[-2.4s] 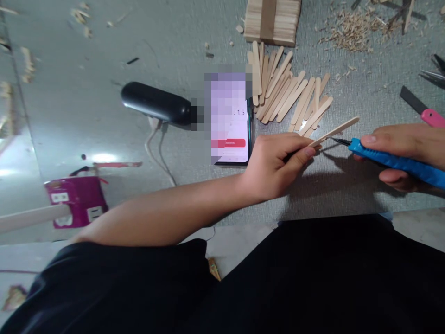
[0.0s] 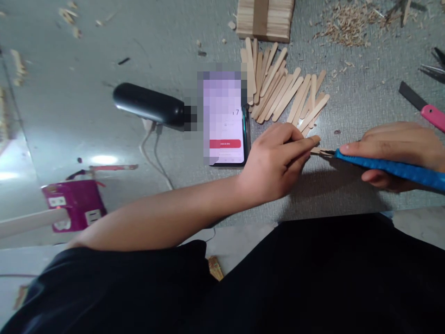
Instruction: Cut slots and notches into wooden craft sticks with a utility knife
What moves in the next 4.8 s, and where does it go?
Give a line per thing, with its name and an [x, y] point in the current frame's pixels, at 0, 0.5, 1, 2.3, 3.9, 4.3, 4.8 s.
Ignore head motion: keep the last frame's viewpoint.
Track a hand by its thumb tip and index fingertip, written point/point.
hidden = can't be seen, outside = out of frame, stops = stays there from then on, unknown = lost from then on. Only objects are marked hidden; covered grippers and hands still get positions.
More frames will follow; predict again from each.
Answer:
blue utility knife: [389, 168] [388, 172] [388, 152] [383, 187] hidden [384, 190] [381, 190]
right hand: [359, 177]/[337, 158] [353, 175]/[334, 159] [354, 170]/[331, 157] [339, 177]/[360, 191] unknown

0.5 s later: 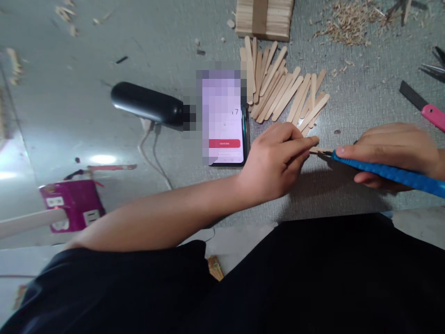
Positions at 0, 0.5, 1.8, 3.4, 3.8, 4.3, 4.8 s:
blue utility knife: [388, 172] [388, 152] [383, 187] hidden [384, 190] stops
right hand: [354, 175]/[334, 159] [354, 170]/[331, 157] [339, 177]/[361, 191] unknown

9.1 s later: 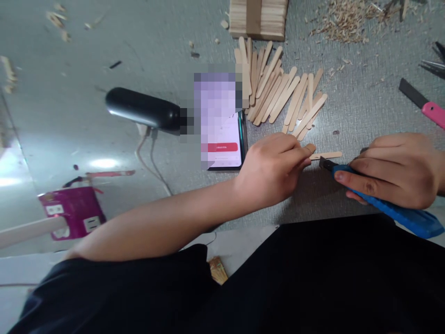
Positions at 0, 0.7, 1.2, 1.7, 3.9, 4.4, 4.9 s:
blue utility knife: [380, 199] [382, 196] [380, 196] [382, 197] [377, 185] [368, 189] [366, 191]
wooden craft stick: [323, 156] [323, 157] [323, 157] [323, 157] [320, 150] [318, 147] [318, 144]
left hand: [309, 157]/[314, 154] [307, 158]/[314, 155] [309, 158]/[315, 155] [311, 161]/[314, 154] [305, 152]/[313, 137] [299, 150]/[309, 135] [305, 147]/[303, 136]
right hand: [349, 190]/[334, 178] [350, 193]/[338, 182] [347, 192]/[335, 179] [349, 193]/[335, 183] [337, 177]/[340, 170] [341, 184]/[326, 176] [345, 183]/[326, 180]

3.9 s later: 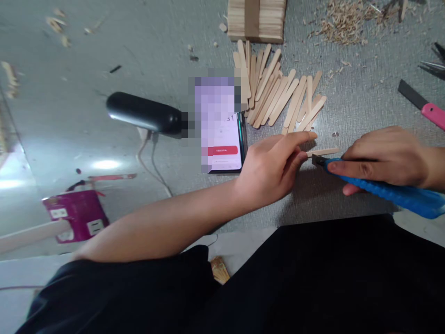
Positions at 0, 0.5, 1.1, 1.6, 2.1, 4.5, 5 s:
blue utility knife: [377, 186] [368, 191] [365, 193] [364, 195] [378, 199] [373, 194] [378, 195]
left hand: [305, 155]/[313, 139] [299, 152]/[309, 137] [305, 150]/[303, 139] unknown
right hand: [337, 179]/[339, 171] [340, 186]/[326, 178] [345, 185]/[326, 183] [346, 183]/[330, 187] [348, 196]/[336, 187] [345, 193]/[331, 182] [348, 190]/[335, 181]

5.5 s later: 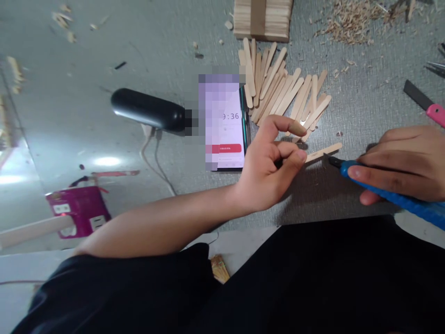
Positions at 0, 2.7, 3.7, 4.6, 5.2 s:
blue utility knife: [389, 194] [375, 195] [383, 200] [385, 193] [387, 192]
right hand: [363, 192]/[350, 178] [352, 196]/[338, 192] [357, 205]/[340, 195] [359, 189]/[343, 180] [361, 200]/[343, 189]

